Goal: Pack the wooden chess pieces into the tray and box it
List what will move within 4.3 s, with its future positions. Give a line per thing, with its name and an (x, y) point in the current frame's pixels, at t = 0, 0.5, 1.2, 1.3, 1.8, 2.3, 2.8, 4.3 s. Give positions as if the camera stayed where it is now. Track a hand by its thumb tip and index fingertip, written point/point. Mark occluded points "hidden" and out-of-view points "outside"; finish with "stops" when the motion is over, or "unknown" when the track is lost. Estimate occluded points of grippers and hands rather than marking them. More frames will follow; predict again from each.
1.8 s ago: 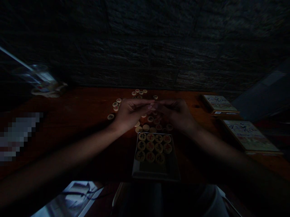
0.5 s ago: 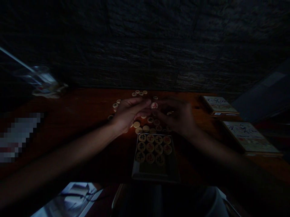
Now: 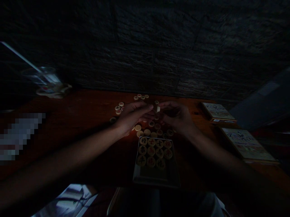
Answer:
round wooden chess piece with red character: (158, 109) (156, 111) (169, 116) (172, 129) hidden hidden hidden (168, 165)
left hand: (154, 106)/(154, 109) (157, 110)/(158, 110) (154, 108)/(155, 113) (157, 112)/(158, 117) (161, 121)/(163, 124) (162, 124)/(164, 126) (161, 121)/(163, 124) (135, 101)/(137, 101)
right hand: (155, 116)/(156, 107) (155, 116)/(153, 109) (168, 122)/(166, 118) (173, 135)/(169, 130) (181, 172)/(167, 165) (180, 172)/(166, 163) (182, 173)/(168, 166) (175, 104)/(172, 106)

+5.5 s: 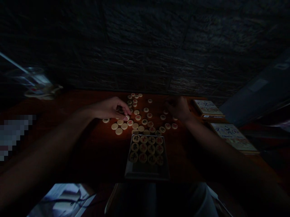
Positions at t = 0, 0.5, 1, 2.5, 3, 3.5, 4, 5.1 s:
round wooden chess piece with red character: (127, 118) (149, 109) (148, 109) stops
left hand: (129, 119)/(131, 115) (151, 110)/(151, 107) (149, 113)/(151, 105) (150, 110)/(150, 104) (150, 111)/(149, 107) (151, 111)/(151, 107) (150, 112)/(150, 104) (148, 106)/(148, 103)
right hand: (167, 103)/(165, 106) (146, 108)/(146, 109) (145, 107)/(147, 110) (146, 112)/(147, 105) (146, 109)/(146, 107) (145, 107)/(147, 111) (145, 109)/(146, 106) (145, 112)/(147, 105)

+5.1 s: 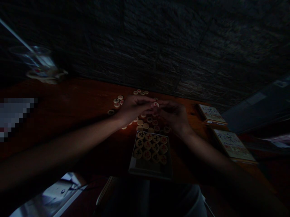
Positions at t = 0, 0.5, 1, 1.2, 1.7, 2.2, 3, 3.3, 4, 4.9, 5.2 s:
round wooden chess piece with red character: (156, 105) (157, 107) (157, 107) (154, 107) (156, 108) (156, 107) (156, 107) (154, 108) (155, 107) (162, 100) (176, 92)
left hand: (158, 104)/(157, 101) (159, 103)/(157, 105) (159, 106)/(159, 111) (155, 106)/(159, 111) (155, 108)/(157, 111) (160, 106)/(157, 114) (159, 105)/(155, 113) (159, 104)/(155, 112) (159, 107)/(156, 111) (164, 94)/(161, 102) (180, 88)/(174, 97)
right hand: (154, 110)/(155, 103) (155, 111)/(155, 104) (154, 112)/(152, 103) (152, 112)/(150, 103) (151, 113)/(150, 103) (152, 113)/(151, 102) (154, 113)/(154, 102) (153, 113)/(152, 103) (152, 113)/(151, 103) (159, 106)/(161, 96) (169, 97)/(173, 89)

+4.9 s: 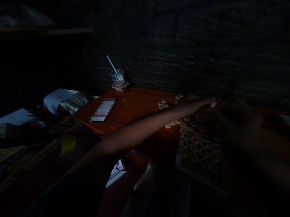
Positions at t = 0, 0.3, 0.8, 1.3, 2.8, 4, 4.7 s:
round wooden chess piece with red character: (213, 104) (234, 96) (214, 108) (210, 108) (209, 109) (211, 109) (211, 110)
left hand: (216, 97)/(211, 107) (243, 90)/(231, 101) (216, 109)/(211, 112) (211, 108)/(210, 110) (213, 106)/(210, 110) (214, 110)/(211, 109) (213, 113)/(216, 104)
right hand: (210, 110)/(212, 100) (224, 101)/(230, 92) (209, 113)/(207, 102) (208, 112)/(207, 102) (208, 113)/(206, 104) (212, 114)/(208, 106) (210, 108)/(208, 109)

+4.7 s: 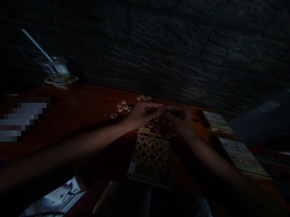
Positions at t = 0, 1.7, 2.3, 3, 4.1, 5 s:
left hand: (163, 114)/(165, 106) (160, 109)/(161, 109) (162, 118)/(163, 110) (162, 117)/(162, 112) (163, 112)/(162, 110) (160, 108)/(160, 105)

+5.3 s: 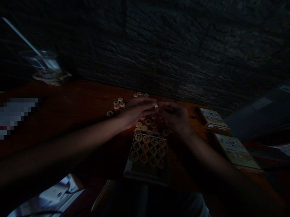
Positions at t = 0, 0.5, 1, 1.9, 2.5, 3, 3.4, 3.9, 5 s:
round wooden chess piece with red character: (156, 105) (156, 107) (155, 106) (158, 109) hidden hidden hidden (162, 162) (162, 162)
left hand: (156, 103)/(157, 101) (156, 107)/(157, 98) (156, 102)/(157, 102) (148, 94)/(154, 101) (150, 97)/(154, 103) (151, 98)/(154, 103) (149, 97)/(153, 102) (142, 97)/(146, 100) (142, 100)/(145, 98)
right hand: (155, 109)/(157, 105) (155, 112)/(154, 103) (155, 111)/(154, 104) (158, 113)/(157, 108) (174, 170)/(160, 158) (175, 172)/(160, 169) (176, 162)/(166, 155) (166, 110)/(161, 107) (168, 109)/(165, 109)

